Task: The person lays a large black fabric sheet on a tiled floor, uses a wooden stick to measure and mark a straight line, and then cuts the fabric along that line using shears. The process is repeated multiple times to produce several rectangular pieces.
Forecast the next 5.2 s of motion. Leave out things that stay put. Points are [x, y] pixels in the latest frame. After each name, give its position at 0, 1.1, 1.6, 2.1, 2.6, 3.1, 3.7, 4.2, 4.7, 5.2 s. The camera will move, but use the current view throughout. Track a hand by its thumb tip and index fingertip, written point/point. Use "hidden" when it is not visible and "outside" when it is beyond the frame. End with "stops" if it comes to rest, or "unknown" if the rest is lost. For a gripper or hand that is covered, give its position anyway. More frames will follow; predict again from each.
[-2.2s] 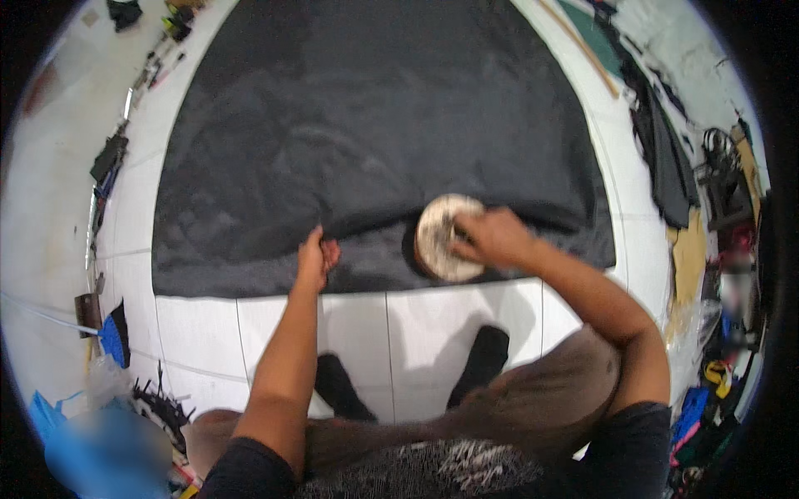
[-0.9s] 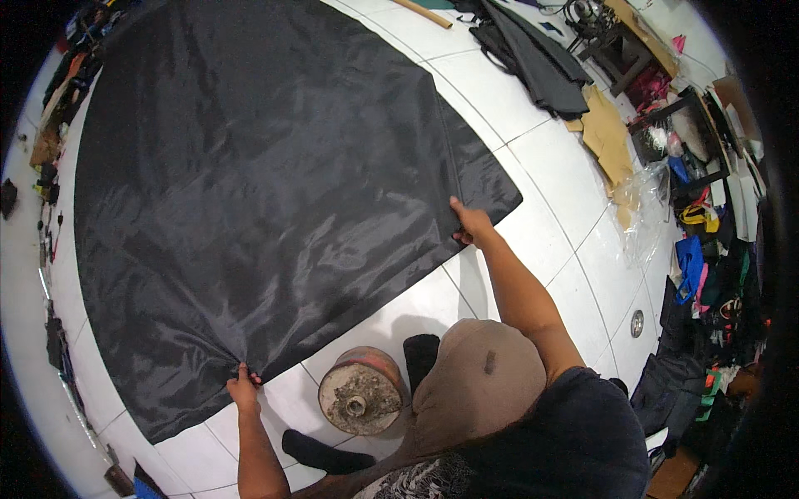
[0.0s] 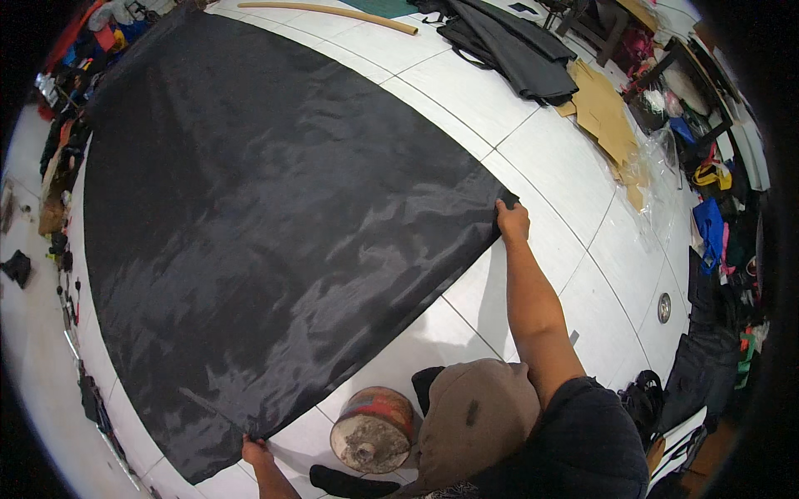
round rusty can weight: [372, 430] [372, 430] [372, 430] [372, 430] [372, 430] [372, 430] [372, 430] [367, 434] [311, 355] [271, 345]
large black fabric sheet: [262, 206] [279, 209] [278, 245] [286, 262] [224, 287] [209, 303] [204, 206] stops
left hand: [242, 433]/[248, 432] [249, 435]/[255, 436] [251, 436]/[256, 439] [254, 435]/[259, 438] [232, 447]/[242, 446] [235, 458]/[237, 469] [310, 409]/[298, 382] [305, 411]/[295, 381] [306, 417]/[294, 385] [298, 420]/[278, 393]
right hand: [499, 204]/[511, 207] [512, 196]/[517, 197] [515, 193]/[522, 193] [420, 295]/[413, 278] [409, 328]/[393, 309] [403, 333]/[391, 313] [385, 361]/[374, 329] [385, 442]/[371, 428] [321, 374]/[322, 356] [309, 376]/[296, 341]

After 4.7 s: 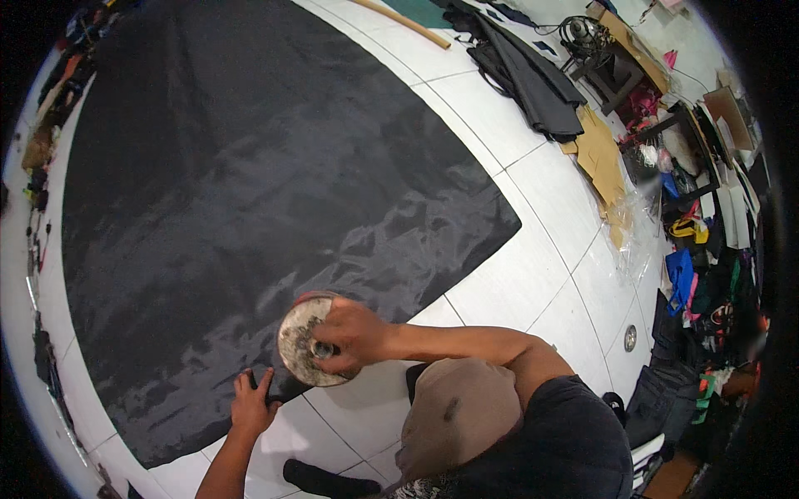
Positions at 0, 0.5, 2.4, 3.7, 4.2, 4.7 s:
round rusty can weight: [320, 338] [304, 328] hidden [302, 273] stops
left hand: [278, 408]/[270, 371] [282, 410]/[259, 378] outside outside outside outside
right hand: [322, 361]/[327, 341] [321, 360]/[309, 321] [564, 17]/[568, 24] outside outside outside

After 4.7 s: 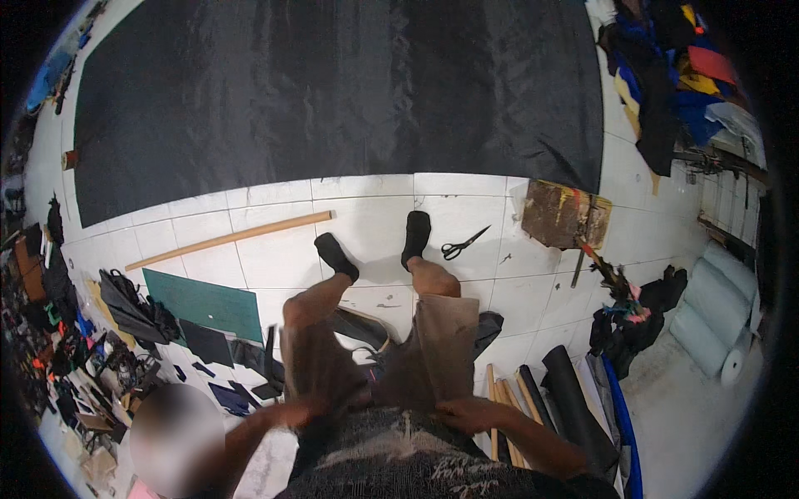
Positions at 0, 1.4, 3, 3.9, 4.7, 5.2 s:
long brown cardboard tube: [225, 240] [225, 240] [225, 240] [225, 240] [239, 239] [231, 162]
left hand: [320, 407]/[332, 398] [282, 187]/[283, 176] [294, 181]/[294, 171] [304, 183]/[301, 174] [249, 233]/[246, 243] [258, 152]/[256, 161]
right hand: [433, 418]/[436, 414] [411, 176]/[411, 165] [493, 167]/[492, 175] [436, 161]/[442, 155] [430, 170]/[433, 166] [323, 166]/[312, 147]

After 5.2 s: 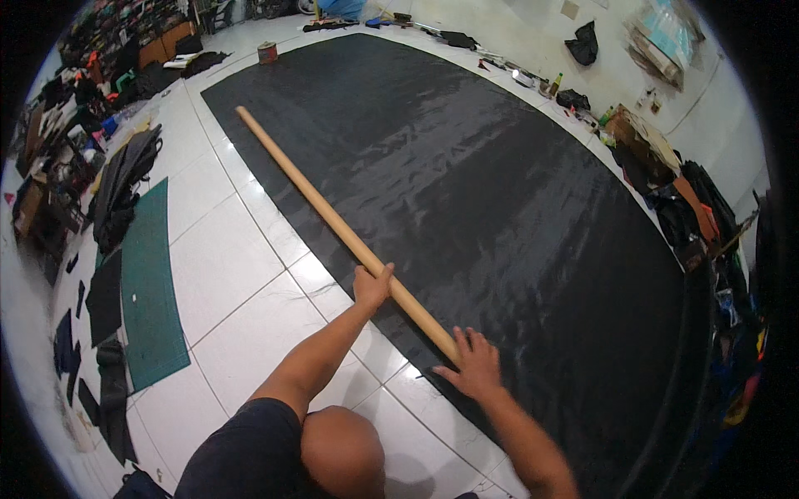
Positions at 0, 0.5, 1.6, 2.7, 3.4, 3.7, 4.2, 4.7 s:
long brown cardboard tube: [350, 237] [384, 211] [621, 346] [299, 192] [291, 130] [253, 124] [343, 105] [412, 99]
left hand: [393, 264]/[373, 270] [367, 264]/[345, 245] [373, 283]/[351, 259] [286, 240]/[266, 237] [297, 252]/[274, 250] [296, 257]/[273, 253] unknown
right hand: [443, 362]/[459, 330] [442, 288]/[447, 268] [587, 414]/[590, 416] [389, 305]/[395, 281] [310, 182]/[318, 163] [276, 171]/[282, 155] [399, 155]/[403, 143] [426, 136]/[437, 126]

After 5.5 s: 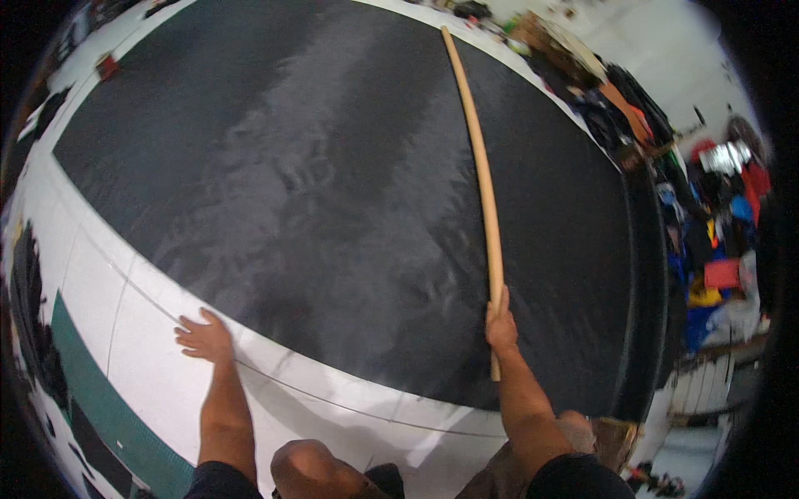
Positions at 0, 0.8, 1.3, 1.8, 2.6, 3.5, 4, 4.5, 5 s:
large black fabric sheet: [343, 175] [343, 175] [343, 175] [343, 175] [343, 175] [343, 175] [343, 175] [343, 175] [477, 306]
long brown cardboard tube: [484, 187] [512, 258] [295, 384] [310, 416] stops
black tailor's shears: hidden hidden hidden [547, 485] hidden [532, 483] [524, 452] [527, 451] [530, 439]
left hand: [202, 312]/[179, 319] [380, 351]/[358, 324] [342, 385]/[308, 379] [270, 367]/[266, 347] outside [605, 463]/[612, 447] [504, 409]/[513, 398] [506, 411]/[509, 406] [513, 413]/[515, 408]
right hand: [492, 306]/[508, 288] [517, 368]/[529, 346] [412, 419]/[400, 402] [561, 397]/[563, 382] [533, 393]/[530, 389] [496, 489]/[495, 493] [491, 478]/[488, 482] [504, 472]/[494, 476] [497, 457]/[488, 458]

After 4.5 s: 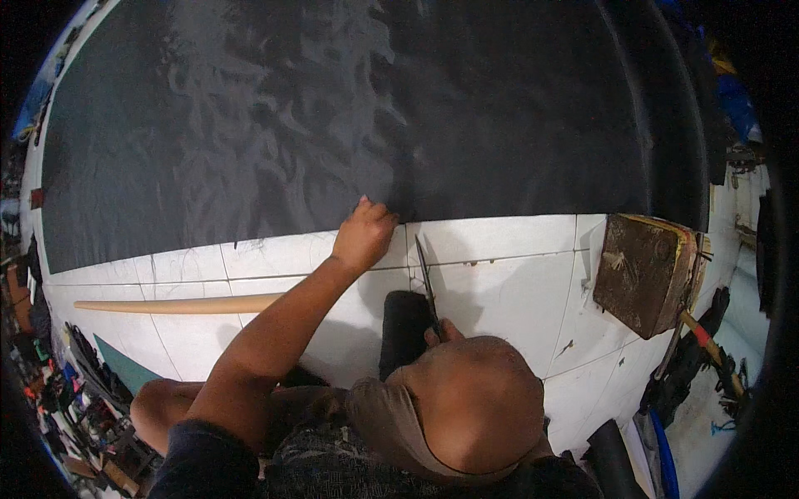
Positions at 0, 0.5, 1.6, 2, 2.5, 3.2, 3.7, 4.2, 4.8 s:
large black fabric sheet: [306, 106] [308, 111] [317, 93] [289, 56] stops
black tailor's shears: [429, 293] [412, 272] [409, 228] [405, 189] [397, 129] [381, 16] outside outside outside
left hand: [389, 227]/[395, 219] [399, 229]/[398, 219] [392, 231]/[398, 219] [380, 252]/[387, 223] [379, 259]/[386, 225] [399, 265]/[410, 225] [395, 270]/[409, 230] [349, 30]/[327, 7] [364, 53]/[338, 32]
right hand: [429, 329]/[429, 334] [401, 305]/[405, 307] [395, 256]/[404, 271] [390, 212]/[400, 227] [383, 154]/[394, 180] [375, 61]/[388, 87] outside/[373, 23] outside outside/[375, 13]

